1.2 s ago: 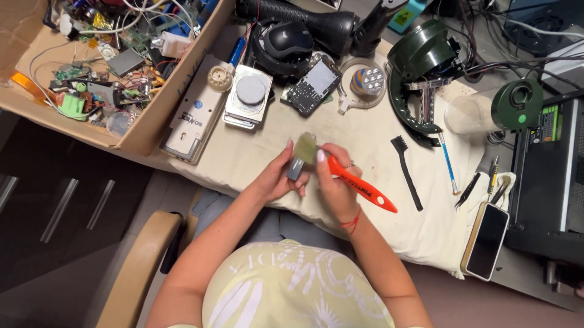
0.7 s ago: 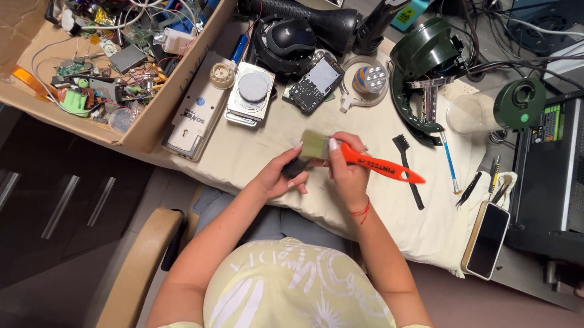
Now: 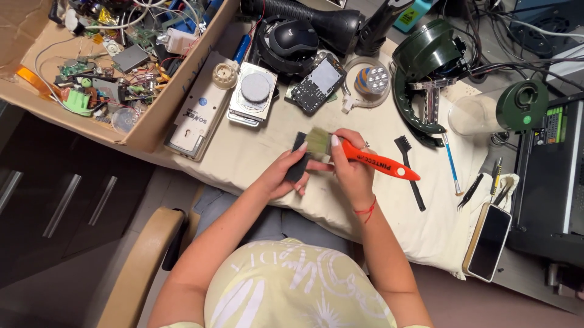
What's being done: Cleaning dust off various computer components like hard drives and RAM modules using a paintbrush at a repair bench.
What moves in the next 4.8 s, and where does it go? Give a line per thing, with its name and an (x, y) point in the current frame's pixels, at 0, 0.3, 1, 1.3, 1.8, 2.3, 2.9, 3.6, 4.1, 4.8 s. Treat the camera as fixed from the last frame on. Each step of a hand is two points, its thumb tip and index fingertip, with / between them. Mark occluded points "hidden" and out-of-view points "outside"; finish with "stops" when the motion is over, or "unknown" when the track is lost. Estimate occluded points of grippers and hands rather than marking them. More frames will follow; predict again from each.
orange-handled paintbrush: (361, 158) (353, 165) (326, 197) (348, 195) (367, 181) (384, 168) (393, 183) (394, 176) (393, 174) (399, 178)
small black rectangular component: (298, 157) (300, 155) (288, 149) (285, 146) (302, 162) (310, 178) (314, 178) (319, 187) stops
left hand: (308, 143)/(315, 155) (296, 137)/(325, 147) (277, 131)/(299, 144) (274, 129)/(295, 142) (316, 174)/(327, 147) (327, 188)/(333, 175) (325, 188)/(332, 176) (324, 197)/(340, 181) (326, 199)/(338, 185) (324, 196)/(339, 180)
right hand: (340, 138)/(339, 133) (322, 162)/(320, 158) (299, 184)/(295, 172) (318, 180)/(316, 170) (333, 169)/(329, 162) (359, 161)/(350, 156) (358, 162)/(356, 154) (344, 187)/(343, 186) (348, 175)/(345, 175) (349, 176)/(343, 177)

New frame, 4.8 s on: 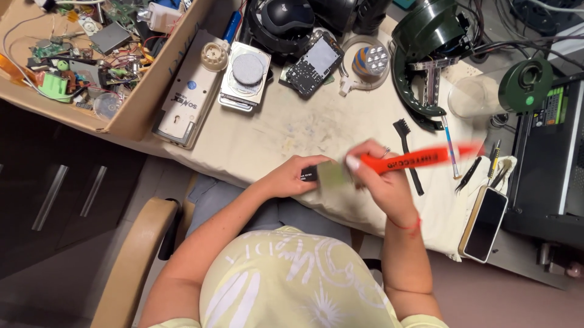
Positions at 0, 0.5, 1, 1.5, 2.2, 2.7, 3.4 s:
orange-handled paintbrush: (400, 162) (378, 169) (409, 174) (404, 161) (386, 153) (368, 161) (399, 143)
right hand: (347, 162)/(341, 162) (346, 192)/(344, 195) (359, 182)/(354, 183) (353, 143)/(349, 139) (344, 164)/(339, 170) (336, 181)/(336, 188) (349, 140)/(345, 143)

